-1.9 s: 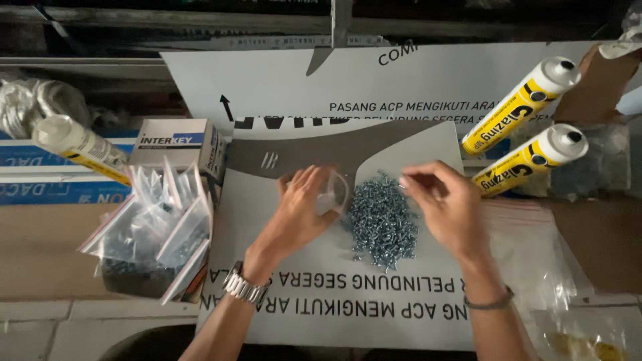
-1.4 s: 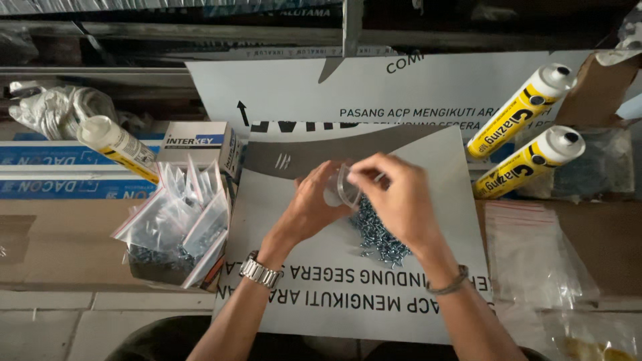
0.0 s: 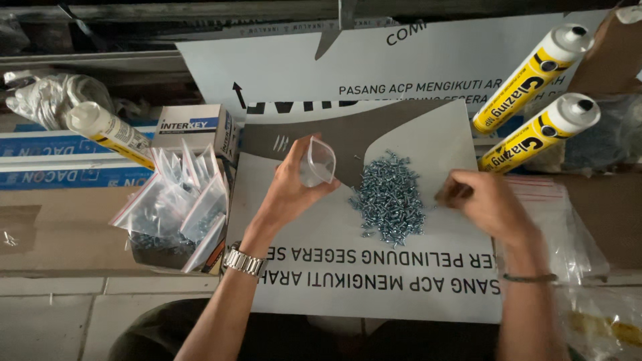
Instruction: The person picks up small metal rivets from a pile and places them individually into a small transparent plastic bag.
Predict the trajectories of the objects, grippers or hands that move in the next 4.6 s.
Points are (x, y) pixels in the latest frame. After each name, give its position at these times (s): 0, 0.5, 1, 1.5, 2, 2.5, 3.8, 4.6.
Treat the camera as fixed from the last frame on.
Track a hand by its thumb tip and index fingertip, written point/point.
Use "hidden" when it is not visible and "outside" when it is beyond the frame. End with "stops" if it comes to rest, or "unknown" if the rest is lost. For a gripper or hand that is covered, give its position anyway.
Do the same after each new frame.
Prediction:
left hand: (338, 184)/(319, 138) (339, 186)/(323, 147) (335, 196)/(323, 145) (333, 198)/(323, 149) (334, 198)/(323, 152) (329, 197)/(318, 150) (332, 196)/(319, 150) (341, 196)/(328, 149)
right hand: (440, 205)/(438, 202) (440, 204)/(431, 199) (351, 156)/(340, 152) (416, 179)/(412, 175) (420, 177)/(423, 173) (361, 147)/(355, 142) (393, 153)/(393, 151) (413, 180)/(405, 177)

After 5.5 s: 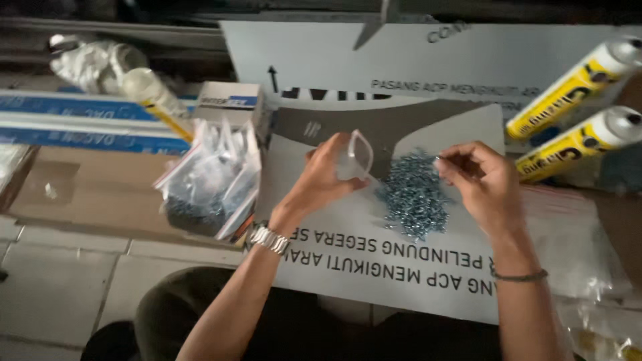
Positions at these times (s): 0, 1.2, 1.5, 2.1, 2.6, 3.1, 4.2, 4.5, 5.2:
left hand: (367, 185)/(359, 138) (368, 189)/(364, 143) (368, 187)/(363, 143) (366, 186)/(358, 141) (371, 191)/(367, 146) (378, 190)/(372, 149) (366, 185)/(360, 141) (374, 187)/(367, 146) (373, 184)/(368, 145)
right hand: (434, 165)/(440, 159) (450, 186)/(446, 183) (466, 182)/(465, 175) (387, 151)/(382, 148) (459, 186)/(443, 181) (441, 190)/(443, 184) (444, 153)/(442, 148) (455, 181)/(443, 175) (467, 161)/(466, 154)

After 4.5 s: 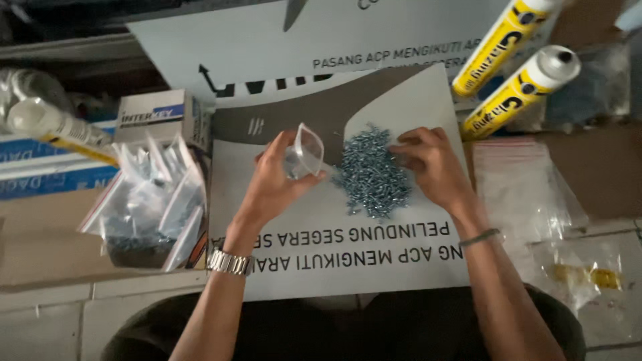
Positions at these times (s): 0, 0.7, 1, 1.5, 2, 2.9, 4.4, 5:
small clear zip bag: (304, 153) (302, 154) (298, 156) (298, 155) (298, 157) (290, 158) (291, 161) (292, 165)
small metal rivet: hidden (406, 132) (311, 137) hidden hidden hidden hidden hidden
left hand: (321, 181)/(306, 139) (319, 179)/(305, 138) (317, 182)/(300, 138) (317, 185)/(299, 139) (317, 183)/(300, 139) (307, 186)/(292, 140) (313, 190)/(292, 144) (315, 189)/(294, 144)
right hand: (403, 156)/(391, 152) (408, 135)/(406, 128) (313, 137)/(307, 130) (393, 157)/(378, 151) (389, 158)/(392, 154) (410, 132)/(396, 129) (402, 160)/(402, 153) (300, 158)/(298, 154)

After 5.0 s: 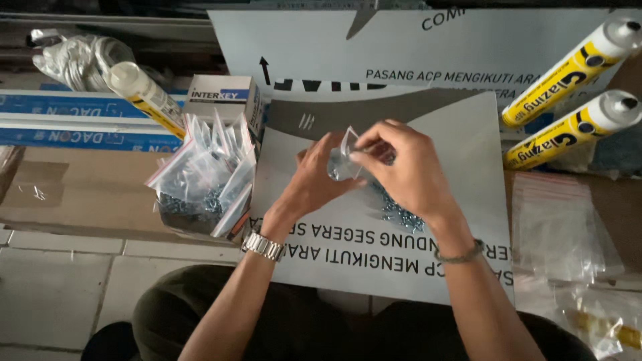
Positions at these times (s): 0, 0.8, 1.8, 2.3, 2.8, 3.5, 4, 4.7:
small clear zip bag: (345, 157) (355, 155) (348, 155) (350, 155) (350, 156) (350, 155) (358, 160) (337, 142)
left hand: (363, 184)/(349, 139) (373, 187)/(360, 142) (371, 182)/(352, 127) (371, 185)/(352, 127) (370, 186)/(352, 129) (372, 184)/(348, 130) (359, 166)/(337, 128) (371, 161)/(348, 120)
right hand: (359, 151)/(359, 146) (435, 169)/(434, 166) (360, 138)/(366, 136) (450, 158)/(438, 161) (454, 160)/(453, 157) (400, 145)/(401, 141) (366, 162)/(372, 150) (433, 186)/(436, 167)

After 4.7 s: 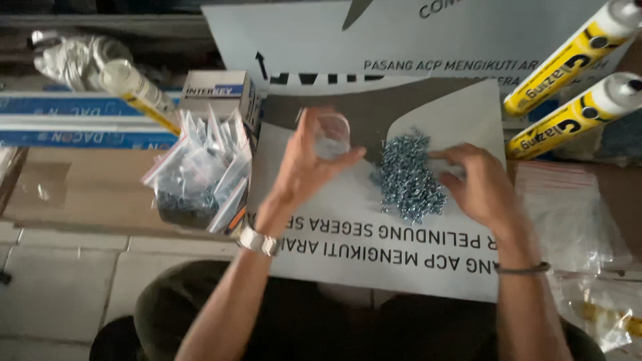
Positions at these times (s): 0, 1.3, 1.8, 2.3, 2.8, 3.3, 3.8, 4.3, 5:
small clear zip bag: (331, 136) (333, 156) (332, 156) (332, 157) (328, 157) (331, 160) (329, 160) (334, 161) (328, 160)
left hand: (365, 156)/(341, 114) (353, 182)/(338, 125) (353, 181)/(337, 124) (352, 184)/(338, 126) (348, 182)/(333, 126) (350, 183)/(337, 149) (350, 186)/(337, 134) (356, 187)/(341, 146) (345, 184)/(328, 135)
right hand: (430, 180)/(433, 160) (366, 141)/(368, 131) (434, 190)/(427, 174) (436, 184)/(435, 180) (426, 184)/(429, 176) (398, 157)/(403, 151) (457, 194)/(436, 175) (451, 187)/(445, 183) (326, 148)/(314, 142)

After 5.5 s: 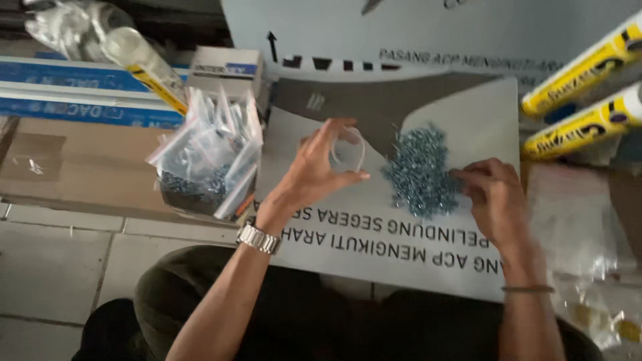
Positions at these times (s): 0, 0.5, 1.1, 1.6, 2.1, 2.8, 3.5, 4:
right hand: (478, 184)/(452, 175) (465, 190)/(463, 185) (473, 181)/(468, 179) (480, 187)/(474, 175) (471, 174)/(470, 165) (474, 175)/(458, 160) (471, 213)/(470, 187) (465, 207)/(465, 187)

